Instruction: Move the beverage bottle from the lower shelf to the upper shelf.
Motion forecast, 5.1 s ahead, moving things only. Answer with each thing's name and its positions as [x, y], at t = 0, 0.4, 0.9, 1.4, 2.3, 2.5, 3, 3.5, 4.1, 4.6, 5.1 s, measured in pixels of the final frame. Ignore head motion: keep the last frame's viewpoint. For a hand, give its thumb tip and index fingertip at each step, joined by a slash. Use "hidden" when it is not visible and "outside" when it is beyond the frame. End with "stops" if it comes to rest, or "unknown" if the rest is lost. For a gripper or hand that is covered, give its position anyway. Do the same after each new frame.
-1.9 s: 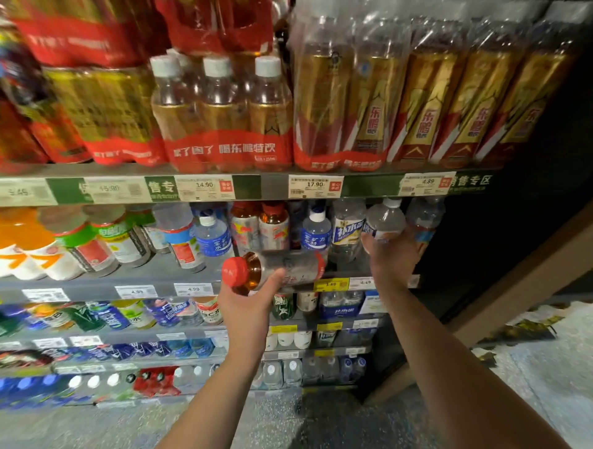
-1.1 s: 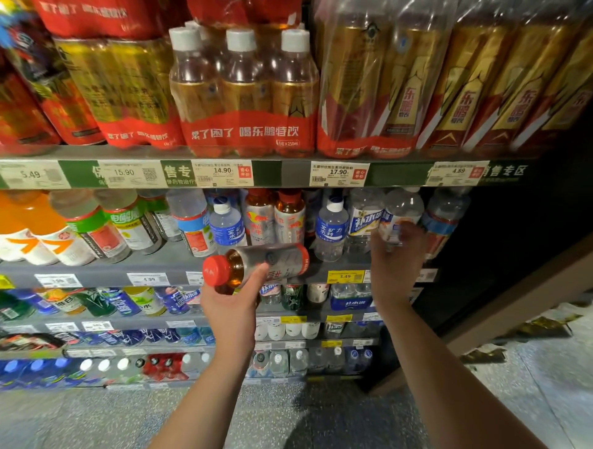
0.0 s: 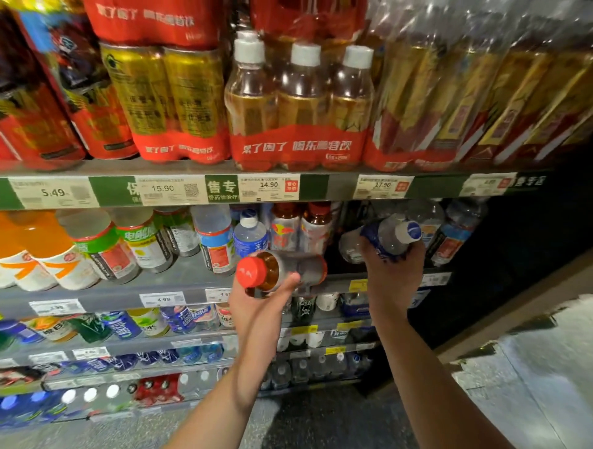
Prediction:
red-capped bottle with silver label: [284, 270] [330, 262] [348, 239] [346, 231] [345, 237] stops
small blue-label Pocari bottle: [380, 239] [442, 262] [455, 282] [454, 279] [528, 300] [536, 313] [539, 314] [499, 276] [437, 235] [446, 239] [444, 238]
clear bottle with light-blue and red label: [456, 231] [456, 231] [456, 231] [456, 231] [462, 223] [460, 223] [465, 229] [429, 266] [395, 283] [369, 298] [212, 307]
left hand: [295, 276]/[274, 267] [343, 262]/[322, 260] [369, 239]/[351, 226] [368, 232]/[337, 219] [484, 242]/[454, 219] [484, 240]/[448, 217] [484, 246]/[454, 219] [451, 279]/[421, 253] [417, 297]/[385, 271] [394, 307]/[354, 287] [237, 304]/[202, 297]
right hand: [359, 240]/[398, 227] [429, 266]/[459, 249] [450, 285]/[466, 264] [453, 284]/[464, 260] [519, 305]/[552, 290] [526, 320]/[562, 305] [532, 321]/[576, 304] [502, 282]/[525, 263] [432, 238]/[451, 222] [438, 255]/[463, 241] [287, 273]/[305, 254]

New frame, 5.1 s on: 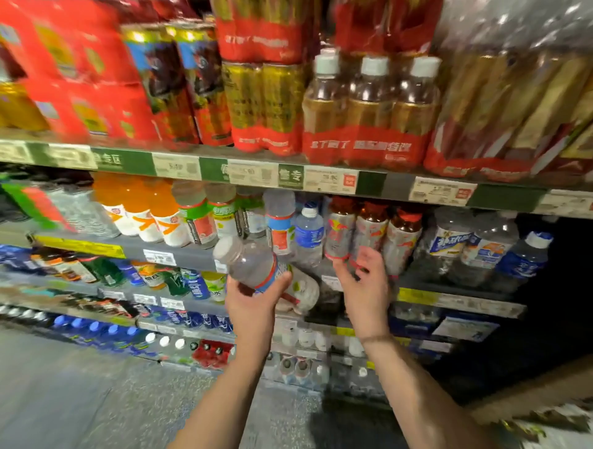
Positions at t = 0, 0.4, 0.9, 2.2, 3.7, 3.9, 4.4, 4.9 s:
small blue-label Pocari bottle: [309, 236] [310, 230] [306, 232] [388, 283] [567, 279] [563, 269] [534, 261] [545, 265]
clear bottle with light-blue and red label: [267, 274] [203, 253] [215, 245] [306, 223] [309, 230] stops
left hand: [287, 276]/[260, 265] [216, 258]/[197, 245] [229, 254]/[210, 234] [327, 231]/[295, 219] [479, 267]/[459, 240] [472, 265]/[453, 242] [471, 268]/[461, 244] [442, 275]/[422, 251]
right hand: [335, 262]/[354, 248] [288, 232]/[311, 227] [283, 232]/[311, 225] [374, 294]/[399, 276] [545, 280]/[589, 275] [537, 273]/[584, 264] [514, 270]/[546, 253] [472, 273]/[511, 253]

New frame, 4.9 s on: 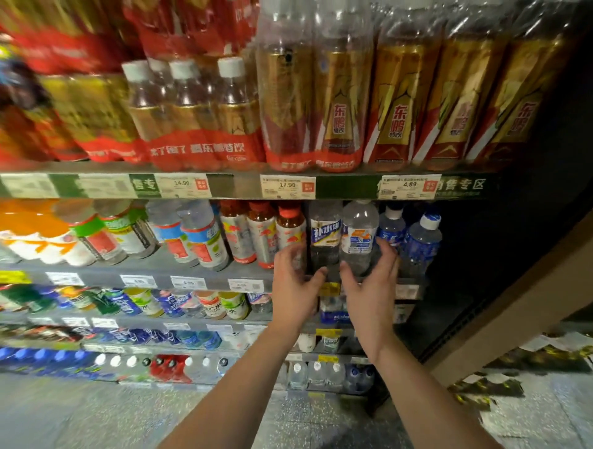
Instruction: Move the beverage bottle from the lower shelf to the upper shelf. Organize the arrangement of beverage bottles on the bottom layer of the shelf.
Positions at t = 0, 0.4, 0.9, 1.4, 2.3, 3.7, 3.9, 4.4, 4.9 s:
green sports drink bottle: hidden hidden [264, 305] [264, 305] [283, 295] [259, 331] [256, 334] [233, 328] [191, 295]
clear bottle with pink and blue label: [189, 304] [189, 304] [189, 304] [189, 304] [189, 304] [188, 292] [189, 290] [168, 306] [121, 339]
left hand: [322, 267]/[303, 245] [214, 290]/[190, 266] [154, 354]/[137, 329] [218, 350]/[206, 333] [242, 311]/[220, 299] [200, 304]/[179, 299] [201, 303]/[177, 295] [183, 316]/[159, 311] [140, 348]/[116, 347]
right hand: [343, 262]/[378, 238] [227, 282]/[249, 258] [177, 341]/[203, 322] [252, 342]/[274, 333] [263, 302]/[290, 294] [234, 343]/[256, 333] [226, 346]/[250, 337] [207, 341]/[226, 329] [170, 311]/[187, 302]

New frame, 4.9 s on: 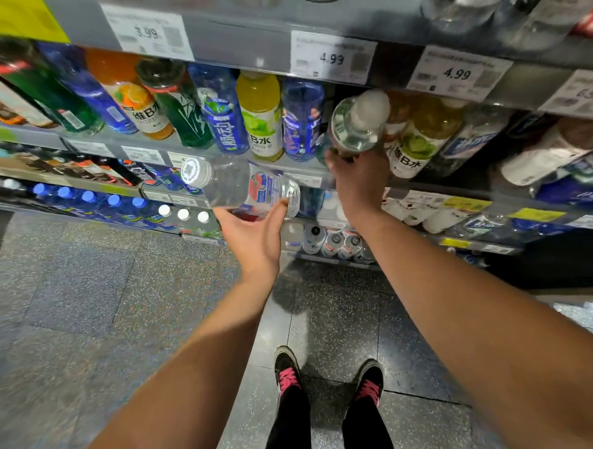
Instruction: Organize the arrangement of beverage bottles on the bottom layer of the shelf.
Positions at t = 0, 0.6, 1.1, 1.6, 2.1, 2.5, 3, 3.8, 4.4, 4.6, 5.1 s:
green sports drink bottle: [352, 128] [342, 125] [345, 131] [345, 131] [351, 123] [349, 123] [351, 130] [344, 121] [358, 134] [375, 152] [419, 210]
clear bottle with pink and blue label: [246, 187] [262, 178] [413, 184] [514, 179] [512, 149] [506, 149] [503, 161] stops
yellow vitamin water bottle: [261, 118] [261, 118] [261, 118] [261, 118] [261, 118] [261, 118] [261, 118] [261, 109] [264, 109] [252, 115] [325, 137]
left hand: [284, 204]/[245, 198] [291, 203]/[255, 190] [401, 207]/[386, 187] [434, 202]/[435, 181] [375, 140]/[329, 130] [357, 147]/[328, 129] [297, 164]/[280, 149] [277, 116]/[253, 111] [281, 112]/[242, 105] [276, 123]/[237, 106] [350, 148]/[315, 132]
right hand: [328, 150]/[349, 139] [328, 144]/[347, 148] [399, 190]/[441, 173] [514, 173]/[555, 167] [506, 153]/[557, 144] [491, 148]/[546, 145] [374, 163]/[392, 149] [319, 127]/[368, 118] [328, 151]/[375, 141] [338, 159]/[385, 158] [379, 208]/[424, 209]

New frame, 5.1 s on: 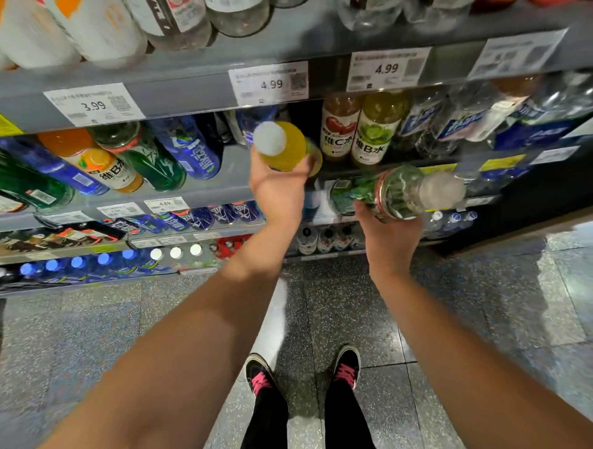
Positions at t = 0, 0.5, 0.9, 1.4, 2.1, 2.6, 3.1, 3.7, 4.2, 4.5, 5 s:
green sports drink bottle: [391, 193] [392, 191] [369, 193] [339, 191] [257, 135] [249, 140] [247, 136] [251, 137] [250, 132] [255, 154] [163, 185]
yellow vitamin water bottle: [287, 148] [298, 127] [302, 126] [307, 126] stops
blue Mizone bottle with peach label: [255, 123] [255, 123] [259, 131] [230, 135] [208, 142] [207, 142] [201, 149] [210, 149] stops
green sports drink bottle: [144, 156] [144, 156] [144, 156] [144, 156] [144, 156] [144, 156] [144, 156] [135, 146] [124, 161] [121, 168] [76, 189]
left hand: [312, 154]/[276, 146] [326, 129]/[283, 131] [284, 141]/[245, 140] [253, 145]/[222, 141] [228, 154]/[189, 146] [231, 154]/[189, 145] [196, 163]/[166, 150] [153, 145]/[118, 149] [150, 161]/[108, 160] [145, 167]/[103, 169] [96, 190]/[66, 188]
right hand: [355, 201]/[396, 190] [358, 206]/[384, 195] [338, 211]/[370, 192] [311, 211]/[341, 190] [241, 155]/[267, 133] [239, 152]/[261, 133] [232, 162]/[246, 152] [222, 152]/[278, 136] [219, 144]/[263, 123] [225, 172]/[267, 146] [128, 204]/[180, 177]

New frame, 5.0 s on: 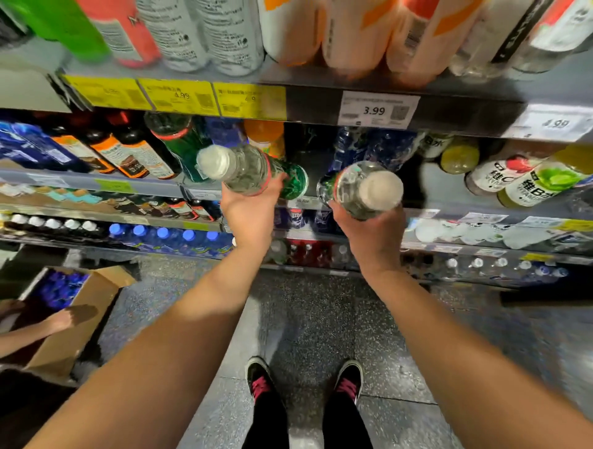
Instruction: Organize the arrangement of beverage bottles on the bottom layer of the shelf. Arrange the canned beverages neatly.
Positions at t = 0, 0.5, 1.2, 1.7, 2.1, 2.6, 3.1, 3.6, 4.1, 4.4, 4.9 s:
green sports drink bottle: [359, 189] [312, 147] [315, 153] stops
green sports drink bottle: [252, 172] [199, 191] [168, 200] [164, 219] [194, 197] [252, 154] [273, 149] [272, 150] [271, 150] [265, 150] [273, 152]
orange vitamin water bottle: [266, 138] [266, 138] [266, 145] [268, 143] [284, 175] [392, 212] [460, 192] [445, 162] [428, 161] [426, 163] [418, 165]
left hand: [281, 179]/[250, 170] [226, 190]/[194, 186] [190, 203]/[166, 198] [183, 218]/[162, 214] [214, 212]/[192, 199] [278, 157]/[242, 157] [295, 153]/[265, 143] [295, 151]/[255, 141] [292, 153]/[257, 141] [285, 152]/[257, 147] [246, 156]/[224, 144]
right hand: [329, 201]/[366, 183] [291, 168]/[324, 150] [245, 163]/[289, 148] [242, 161]/[284, 149] [255, 178]/[299, 167] [356, 214]/[408, 204] [423, 192]/[474, 187] [417, 165]/[458, 152] [400, 165]/[434, 151] [403, 182]/[440, 169] [326, 187]/[339, 176]

